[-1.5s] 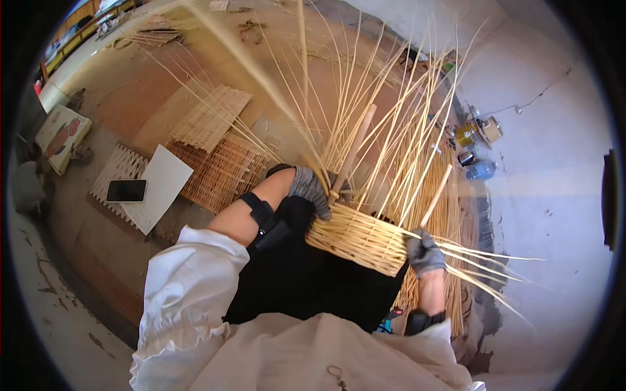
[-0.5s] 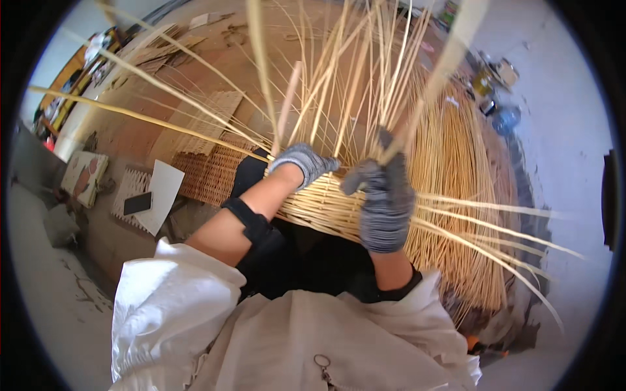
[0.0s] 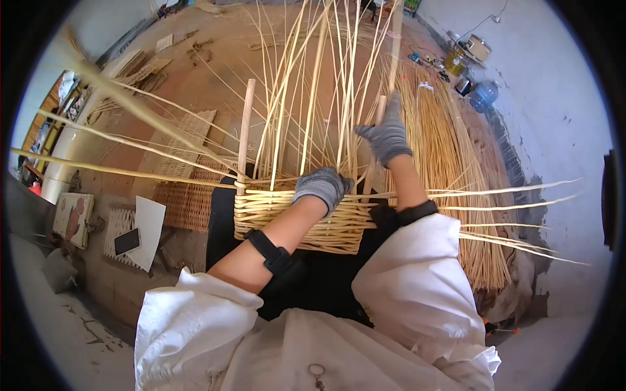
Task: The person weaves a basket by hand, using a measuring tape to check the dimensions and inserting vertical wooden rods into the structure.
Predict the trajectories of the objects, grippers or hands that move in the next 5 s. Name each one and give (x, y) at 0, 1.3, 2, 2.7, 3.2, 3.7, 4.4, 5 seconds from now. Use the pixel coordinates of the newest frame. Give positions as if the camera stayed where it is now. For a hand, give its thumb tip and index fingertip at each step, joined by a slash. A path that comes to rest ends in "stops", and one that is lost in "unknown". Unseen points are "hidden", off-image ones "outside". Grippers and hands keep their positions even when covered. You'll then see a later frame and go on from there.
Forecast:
partly woven wicker basket: (301, 213) (310, 221) (309, 217) (295, 213) (288, 212) (305, 218) (306, 214) (309, 215)
left hand: (353, 184)/(331, 173) (311, 188)/(315, 184) (247, 202)/(229, 189) (211, 142)/(251, 154) (262, 187)/(259, 181) (255, 213)/(250, 201) (319, 198)/(309, 171) (266, 194)/(251, 179)
right hand: (379, 117)/(394, 97) (359, 214)/(363, 202) (382, 181)/(382, 176) (335, 162)/(329, 169) (290, 106)/(307, 86) (361, 168)/(359, 166) (355, 173)/(358, 159) (304, 166)/(300, 158)

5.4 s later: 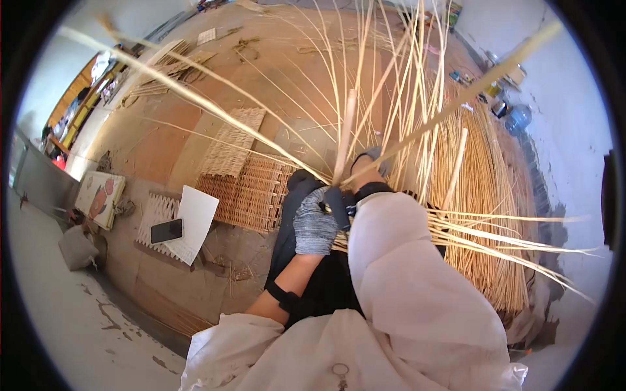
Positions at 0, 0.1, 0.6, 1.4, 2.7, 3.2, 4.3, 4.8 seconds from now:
partly woven wicker basket: (342, 238) (348, 236) (377, 232) (370, 228) (356, 220) (373, 220) (377, 223) (380, 224)
left hand: (337, 204)/(331, 191) (344, 206)/(333, 194) (350, 212)/(336, 199) (380, 199)/(369, 195) (426, 241)/(422, 212) (373, 211)/(354, 184) (356, 183)/(341, 177) (354, 165)/(348, 167)
right hand: (348, 139)/(348, 140) (362, 119)/(357, 122) (413, 171)/(402, 175) (400, 150)/(401, 133) (421, 220)/(433, 202) (342, 173)/(342, 157) (435, 160)/(427, 159) (432, 180)/(422, 176)

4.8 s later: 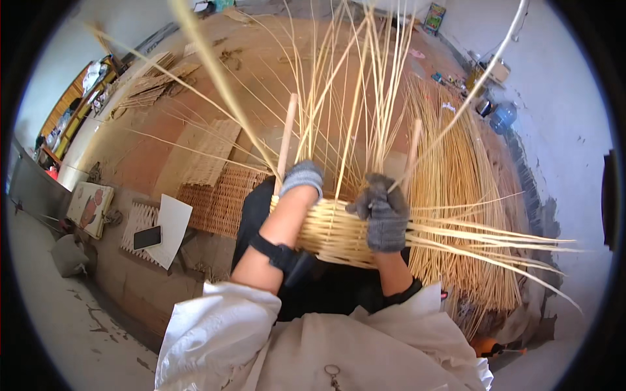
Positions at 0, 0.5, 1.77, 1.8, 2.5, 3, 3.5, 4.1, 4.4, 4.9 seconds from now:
partly woven wicker basket: (337, 227) (317, 223) (314, 221) (318, 223) (318, 221) (328, 228) (323, 231) (317, 230) (311, 229) (318, 226)
left hand: (312, 170)/(309, 172) (377, 222)/(361, 189) (292, 198)/(296, 199) (289, 193)/(295, 198) (313, 185)/(317, 187) (331, 204)/(320, 195) (330, 160)/(320, 169) (375, 205)/(360, 201) (371, 246)/(359, 212) (406, 216)/(400, 205)
right hand: (384, 179)/(375, 176) (378, 157)/(383, 137) (244, 95)/(257, 99) (259, 78)/(271, 84) (367, 170)/(357, 185) (391, 181)/(389, 181) (408, 195)/(403, 183) (407, 146)/(414, 132) (446, 211)/(444, 212) (438, 225)/(441, 201)

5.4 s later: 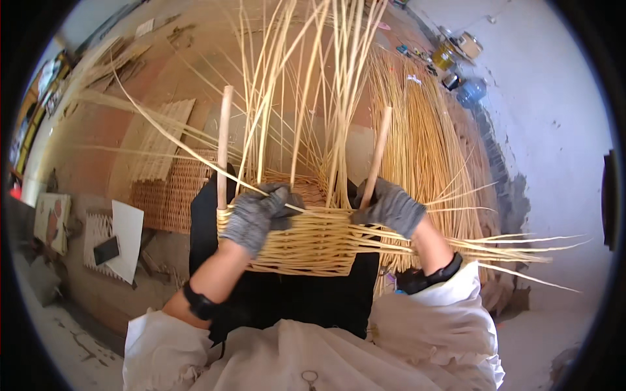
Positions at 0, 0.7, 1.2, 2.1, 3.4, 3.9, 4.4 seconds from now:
partly woven wicker basket: (298, 233) (275, 221) (227, 196) (366, 180) (310, 208) (318, 213) (352, 218)
left hand: (285, 185)/(288, 189) (349, 186)/(335, 182) (36, 233)/(41, 224) (263, 110)/(268, 115) (193, 186)/(173, 184) (364, 241)/(381, 213) (371, 238)/(378, 207)
right hand: (356, 213)/(362, 201) (419, 258)/(418, 255) (353, 124)/(361, 122) (476, 199)/(474, 193) (390, 221)/(387, 223) (406, 220)/(405, 217) (400, 295)/(402, 296)

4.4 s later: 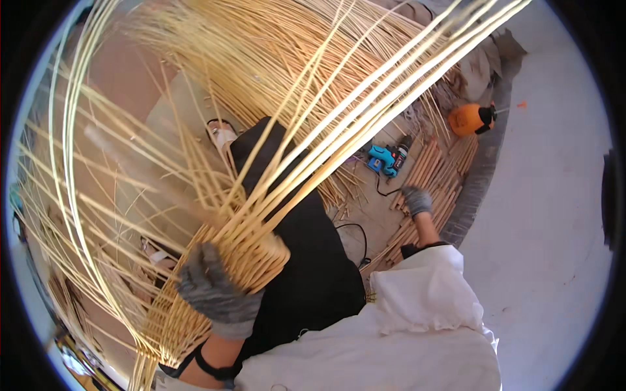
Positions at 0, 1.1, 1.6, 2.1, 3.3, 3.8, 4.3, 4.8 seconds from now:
partly woven wicker basket: (215, 279) (196, 299) (169, 348) (189, 307) (238, 268) (238, 267) (210, 297) (213, 296)
measuring tape: (406, 193) hidden (193, 339) (91, 256) (179, 48) (172, 50) (157, 92) (157, 89)
left hand: (262, 265)/(212, 242) (282, 251)/(249, 210) (192, 353)/(186, 349) (102, 339)/(98, 333) (116, 310)/(107, 304) (117, 311)/(107, 305) (114, 314)/(104, 308) (114, 318)/(104, 313)
right hand: (399, 187)/(403, 184) (402, 149)/(406, 133) (213, 337)/(192, 317) (89, 258)/(93, 248) (170, 61)/(194, 37) (167, 57)/(191, 32) (134, 108)/(116, 111) (145, 96)/(130, 112)

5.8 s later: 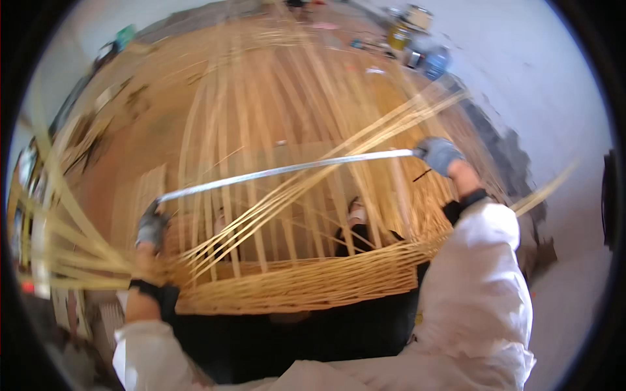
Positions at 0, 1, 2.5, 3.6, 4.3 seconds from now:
partly woven wicker basket: (298, 282) (287, 286) (317, 233) (321, 245) (310, 258)
measuring tape: (420, 152) (448, 253) hidden hidden hidden
left hand: (168, 214)/(160, 201) (139, 243)/(149, 248) (156, 194)/(167, 203) (336, 268)/(346, 216) (440, 253)/(427, 241)
right hand: (416, 152)/(419, 150) (449, 250)/(446, 248) (441, 187)/(450, 201) (468, 143)/(460, 179) (431, 351)/(429, 330)

